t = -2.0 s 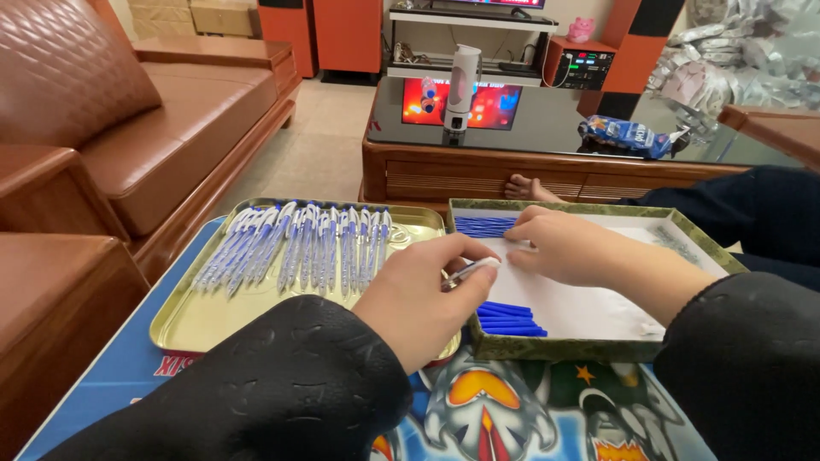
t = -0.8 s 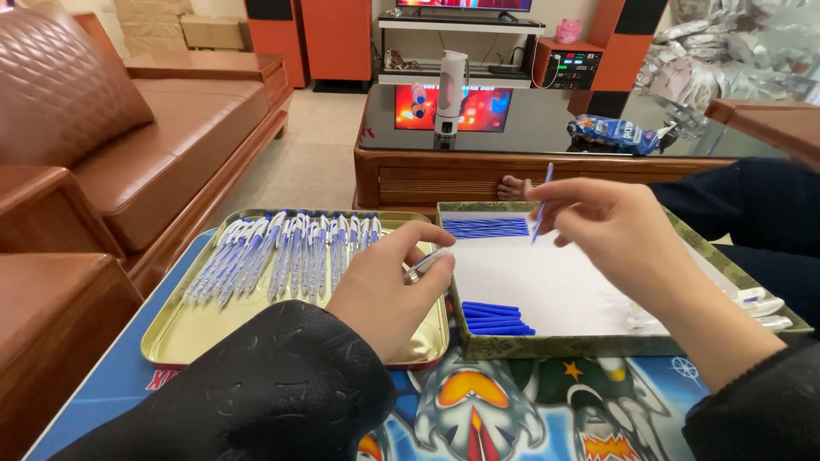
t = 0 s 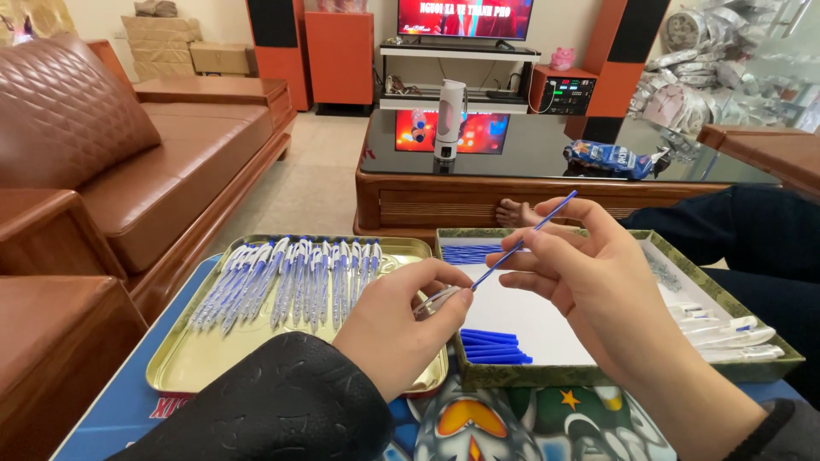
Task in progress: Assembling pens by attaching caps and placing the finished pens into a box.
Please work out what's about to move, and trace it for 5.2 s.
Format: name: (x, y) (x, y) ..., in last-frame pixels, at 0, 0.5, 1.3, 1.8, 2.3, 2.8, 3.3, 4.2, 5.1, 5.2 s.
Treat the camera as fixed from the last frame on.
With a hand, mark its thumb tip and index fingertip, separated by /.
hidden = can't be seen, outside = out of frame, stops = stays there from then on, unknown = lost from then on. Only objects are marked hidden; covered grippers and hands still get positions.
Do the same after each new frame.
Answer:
clear pen barrel with white clip: (439, 300) (433, 292) (437, 300) (434, 297) (431, 295) (431, 298) (439, 296) (465, 283) (442, 277) (440, 274)
blue pen plunger tube: hidden hidden hidden (491, 283) (488, 259) (489, 258) (475, 275) hidden hidden hidden
left hand: (467, 293)/(473, 293) (461, 282)/(470, 287) (465, 291)/(472, 302) (460, 289)/(468, 296) (464, 274)/(473, 281) (464, 275)/(471, 288) (474, 282)/(478, 277) (465, 297)/(456, 278) (445, 285)/(428, 282) (447, 285)/(424, 269)
right hand: (529, 232)/(536, 219) (481, 287)/(466, 281) (478, 325)/(475, 330) (502, 298)/(489, 287) (493, 247)/(492, 233) (493, 247)/(502, 246) (482, 266)/(492, 276) (504, 258)/(497, 285) (506, 287)/(478, 265) (509, 287)/(480, 266)

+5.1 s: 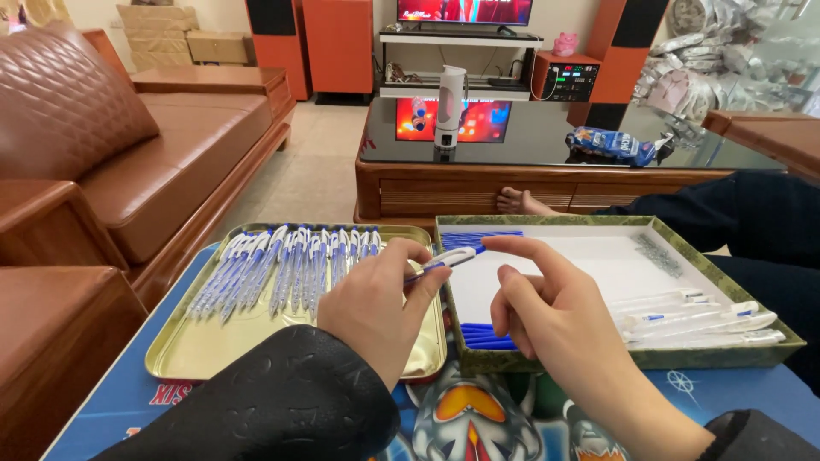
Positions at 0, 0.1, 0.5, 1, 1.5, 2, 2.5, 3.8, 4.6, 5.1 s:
clear pen barrel with white clip: (439, 262) (438, 259) (435, 265) (428, 257) (433, 262) (434, 233) (439, 222) hidden hidden hidden
left hand: (443, 270)/(425, 268) (445, 270)/(422, 254) (446, 273)/(416, 245) (439, 264)/(410, 268) (446, 270)/(403, 225) (446, 236)/(423, 240) (439, 233)/(424, 234) (316, 248)/(317, 243) (343, 248)/(349, 264) (393, 236)/(397, 219)
right hand: (504, 271)/(476, 249) (507, 271)/(478, 251) (501, 274)/(466, 263) (506, 274)/(486, 260) (505, 284)/(472, 261) (509, 229)/(484, 217) (510, 207)/(482, 212) (598, 151)/(572, 157) (671, 293)/(672, 298) (634, 238)/(634, 245)

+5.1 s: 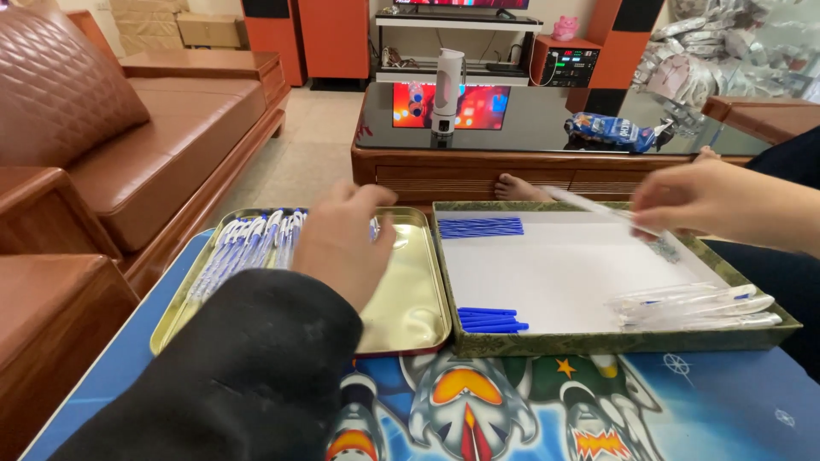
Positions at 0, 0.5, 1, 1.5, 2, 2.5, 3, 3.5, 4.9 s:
clear pen barrel with white clip: (597, 209) (490, 223) (491, 235) (487, 231) (474, 232) (469, 233) (409, 214) (415, 215) (450, 239)
left hand: (389, 218)/(392, 201) (461, 251)/(460, 237) (463, 254)/(457, 249) (430, 279)/(471, 229) (464, 246)/(454, 247) (465, 247)/(453, 244) (404, 231)/(396, 228) (408, 234)/(400, 231) (444, 248)/(451, 236)
right hand: (632, 221)/(632, 228) (606, 174)/(628, 190) (658, 238)/(664, 251) (643, 194)/(637, 185) (515, 210)/(511, 209) (507, 225)/(503, 223) (487, 259)/(484, 254) (482, 248)/(484, 246) (539, 190)/(527, 191)

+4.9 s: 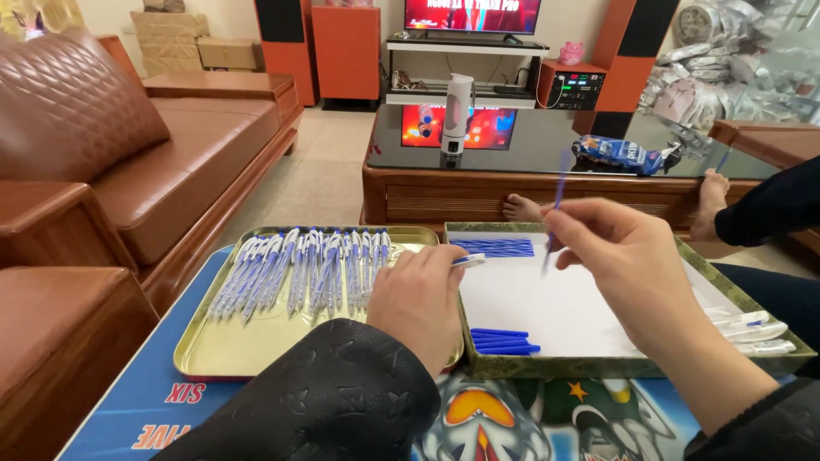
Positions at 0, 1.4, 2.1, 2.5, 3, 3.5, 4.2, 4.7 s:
clear pen barrel with white clip: (464, 261) (452, 262) (459, 250) (468, 254) (471, 256) (471, 256) (481, 252) (477, 264)
blue pen plunger tube: hidden hidden (531, 240) (512, 229) (512, 229) (504, 236) hidden hidden
left hand: (458, 270)/(464, 258) (476, 260)/(452, 261) (467, 255)/(465, 238) (475, 259)/(477, 239) (480, 260)/(482, 240) (477, 259)/(485, 238) (475, 264)/(475, 253) (476, 273)/(471, 249)
right hand: (552, 217)/(540, 217) (486, 329)/(480, 325) (530, 228)/(512, 211) (531, 221)/(526, 208) (527, 224)/(522, 210) (527, 228)/(511, 212) (522, 243)/(509, 242) (523, 259)/(517, 266)

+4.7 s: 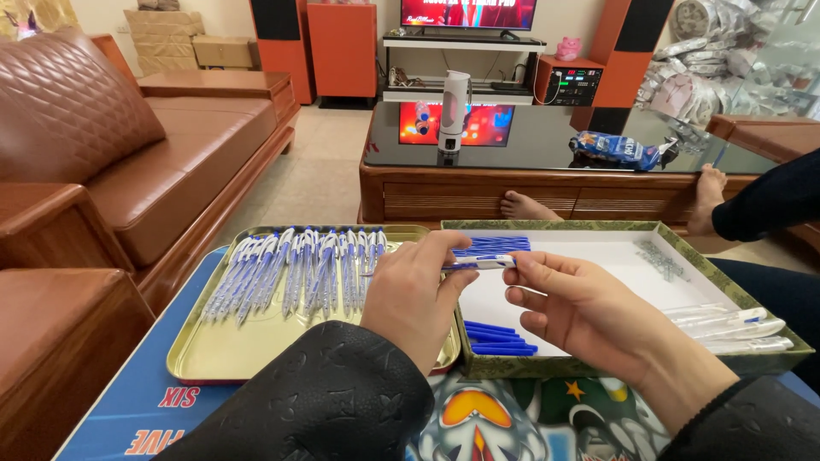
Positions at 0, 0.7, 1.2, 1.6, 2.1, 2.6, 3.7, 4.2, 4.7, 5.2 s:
clear pen barrel with white clip: (471, 264) (451, 249) (455, 251) (449, 241) hidden hidden hidden hidden hidden hidden
clear pen barrel with white clip: hidden hidden hidden hidden hidden hidden hidden (688, 294) (548, 255) (534, 281)
left hand: (471, 274)/(466, 249) (445, 258)/(435, 256) (450, 262)/(435, 231) (446, 248)/(435, 252) (275, 255)/(274, 236) (301, 253)/(281, 275) (377, 258)/(375, 254) (410, 252)/(414, 250) (514, 280)/(521, 266) (512, 300)/(512, 290)
right hand: (518, 258)/(513, 265) (526, 243)/(502, 244) (513, 264)/(484, 250) (508, 267)/(494, 251) (498, 281)/(474, 277) (498, 287)/(474, 293) (732, 305)/(718, 302) (733, 304)/(724, 297) (592, 215)/(589, 227) (655, 255)/(666, 272)

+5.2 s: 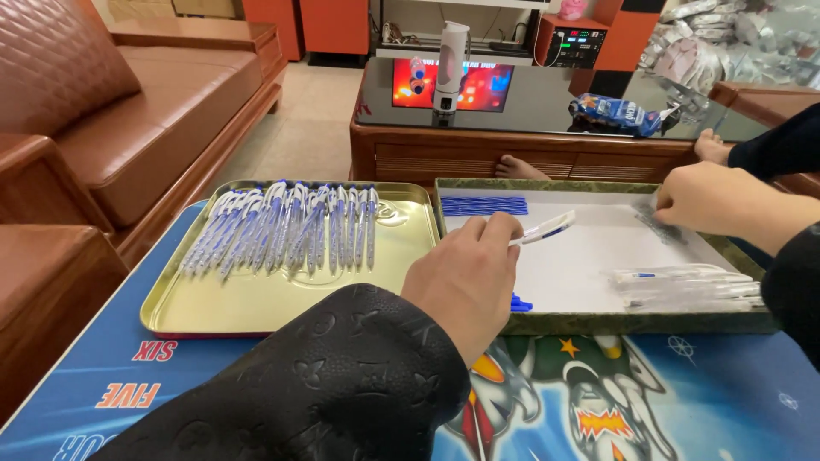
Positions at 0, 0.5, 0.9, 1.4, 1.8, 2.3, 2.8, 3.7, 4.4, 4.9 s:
clear pen barrel with white clip: (538, 232) (530, 228) (528, 229) (509, 226) (501, 222) (482, 210) (477, 215) (471, 201) (464, 225) (469, 224)
thin blue ink refill: hidden hidden hidden hidden hidden hidden hidden (563, 188) (560, 166) (561, 168)
left hand: (514, 252)/(514, 241) (511, 248)/(512, 234) (517, 240)/(504, 246) (519, 233)/(489, 256) (510, 229)/(485, 255) (489, 218)/(471, 251) (485, 222)/(467, 243) (463, 215)/(471, 189) (491, 218)/(489, 222) (499, 220)/(498, 219)
right hand: (659, 213)/(668, 231) (650, 182)/(653, 209) (649, 154)/(635, 157) (543, 198)/(536, 204) (551, 187)/(541, 185) (532, 170)/(507, 176) (491, 219)/(498, 217) (575, 196)/(544, 170) (561, 157)/(557, 145) (563, 159)/(560, 160)

